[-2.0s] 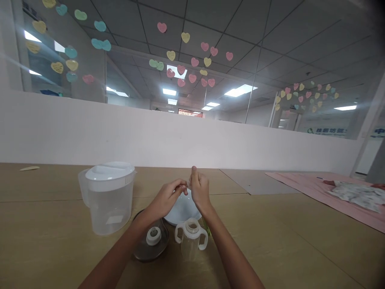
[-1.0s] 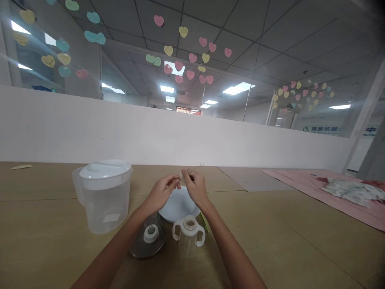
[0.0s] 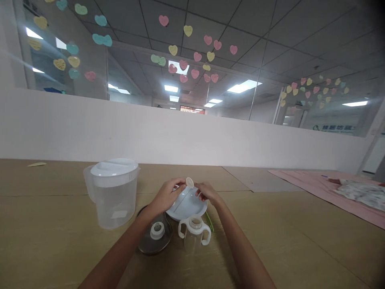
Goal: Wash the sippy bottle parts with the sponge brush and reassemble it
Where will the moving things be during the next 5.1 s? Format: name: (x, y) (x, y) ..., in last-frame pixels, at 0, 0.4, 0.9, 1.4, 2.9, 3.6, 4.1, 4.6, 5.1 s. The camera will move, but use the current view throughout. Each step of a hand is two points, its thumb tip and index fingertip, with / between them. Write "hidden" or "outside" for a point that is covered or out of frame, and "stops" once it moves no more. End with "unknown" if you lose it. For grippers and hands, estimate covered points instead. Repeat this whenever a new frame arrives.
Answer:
white collar ring: (157, 230) (157, 230) (157, 230) (157, 230) (179, 182) (182, 181) (192, 179) stops
clear silicone nipple: hidden hidden hidden hidden hidden (180, 179) (188, 178) stops
weighted straw with round disc: (189, 182) (187, 181) (192, 185) (191, 197) (196, 220) stops
left hand: (186, 185)/(191, 184) (185, 185)/(185, 184) (172, 203)/(171, 207) (165, 220)/(164, 217) (174, 179)/(179, 179) (177, 176)/(178, 175) (188, 183)/(192, 171) (186, 184)/(190, 184) (184, 186)/(192, 185)
right hand: (193, 184)/(193, 189) (184, 189)/(180, 188) (191, 189)/(189, 189) (194, 199)/(191, 201) (197, 193)/(190, 189) (175, 186)/(174, 174) (188, 181)/(185, 170) (187, 181)/(185, 169) (185, 183)/(182, 171)

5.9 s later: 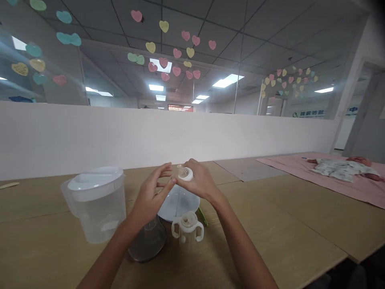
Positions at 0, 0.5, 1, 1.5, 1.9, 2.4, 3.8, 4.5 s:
white collar ring: (185, 174) (194, 175) (195, 205) (188, 216) stops
clear silicone nipple: (182, 169) (192, 171) (194, 199) hidden hidden hidden (186, 214) (187, 212)
left hand: (175, 182)/(174, 168) (190, 220)/(192, 214) (186, 224)/(190, 209) (186, 225)/(185, 206) (186, 225)/(185, 214) (187, 239)/(191, 218) (186, 238)/(192, 219) (186, 238)/(192, 216)
right hand: (174, 178)/(181, 176) (186, 179)/(187, 171) (192, 213)/(191, 203) (183, 222)/(184, 207) (184, 219)/(184, 212) (186, 212)/(187, 212) (189, 211)/(186, 211) (189, 227)/(187, 214)

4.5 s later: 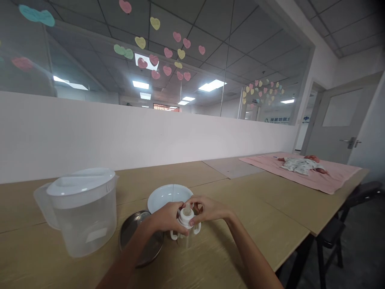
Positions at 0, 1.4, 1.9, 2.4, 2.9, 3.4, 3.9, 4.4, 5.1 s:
clear dome bottle cap: hidden hidden (148, 225) (188, 199) (188, 209) stops
left hand: (188, 235)/(191, 214) (180, 239)/(189, 204) (149, 227)/(150, 223) (182, 203)/(184, 191) (184, 212)/(191, 199) (189, 214)/(190, 200) (185, 217)/(187, 201) (187, 218)/(189, 202) (187, 204)/(179, 181)
right hand: (190, 224)/(186, 212) (180, 221)/(187, 213) (179, 222)/(187, 213) (178, 223)/(186, 201) (180, 221)/(184, 204) (181, 217)/(184, 211) (180, 217)/(184, 212) (181, 216)/(184, 213) (191, 218)/(196, 191)

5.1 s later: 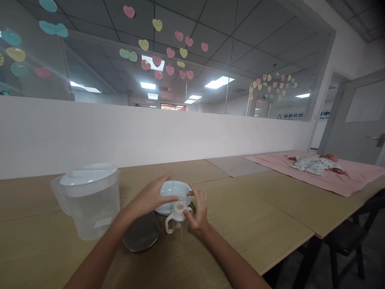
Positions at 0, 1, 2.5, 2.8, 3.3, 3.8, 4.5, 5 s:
white collar ring: (179, 209) (181, 209) (182, 210) (183, 211) (182, 211) (178, 206) (173, 190) (165, 189)
clear silicone nipple: (180, 204) (182, 204) hidden hidden hidden hidden (172, 185) hidden
weighted straw with round disc: hidden hidden hidden hidden hidden hidden (181, 207) (188, 174)
clear dome bottle cap: (180, 201) (165, 179) (178, 201) (181, 201) (180, 200) (177, 198) (170, 182) (162, 183)
left hand: (178, 198)/(174, 177) (166, 188)/(169, 174) (182, 201)/(185, 202) (181, 201)/(181, 207) (186, 199)/(181, 200) (180, 192)/(172, 200) (169, 181)/(173, 178) (165, 176)/(162, 181)
right hand: (184, 211)/(191, 187) (177, 213)/(184, 191) (175, 214)/(183, 192) (176, 214)/(183, 192) (175, 215)/(184, 191) (173, 215)/(181, 193) (175, 210)/(177, 203) (180, 174)/(181, 179)

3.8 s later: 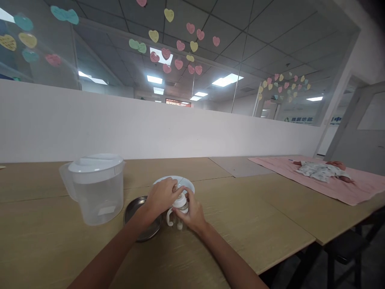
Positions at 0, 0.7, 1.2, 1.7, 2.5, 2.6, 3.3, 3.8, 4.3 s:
white collar ring: (180, 201) (176, 184) (169, 183) (165, 186) (173, 178) (173, 177) (175, 173) (176, 172) (187, 163)
clear silicone nipple: hidden (176, 179) hidden hidden (170, 176) (170, 175) (171, 173) (171, 172) hidden
weighted straw with round disc: hidden (183, 201) (192, 170) (182, 176) hidden hidden hidden hidden hidden
clear dome bottle cap: (179, 193) (174, 177) (167, 177) (164, 180) hidden hidden (167, 198) stops
left hand: (184, 187)/(175, 194) (174, 175)/(178, 173) (170, 170)/(166, 175) (169, 175)/(166, 177) (168, 172)/(173, 172) (168, 171)/(174, 171) (171, 172)/(173, 168) (171, 171)/(173, 167) (165, 178)/(162, 181)
right hand: (175, 209)/(183, 189) (177, 204)/(179, 197) (184, 169)/(184, 175) (179, 182)/(183, 184) (172, 188)/(165, 176) (170, 190)/(163, 175) (173, 183)/(169, 172) (173, 183)/(170, 172) (179, 170)/(181, 166)

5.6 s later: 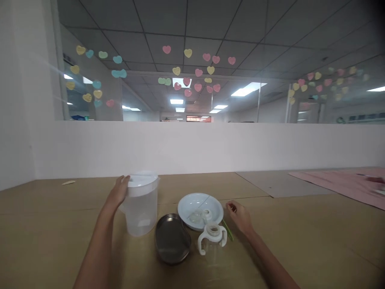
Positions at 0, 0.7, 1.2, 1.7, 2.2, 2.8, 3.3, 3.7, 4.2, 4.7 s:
clear plastic pitcher with white lid: hidden (160, 178) (161, 179) (163, 178) (163, 179) (160, 179) (166, 185) (178, 188) (188, 189) (189, 189)
right hand: (229, 206)/(226, 208) (232, 214)/(231, 217) stops

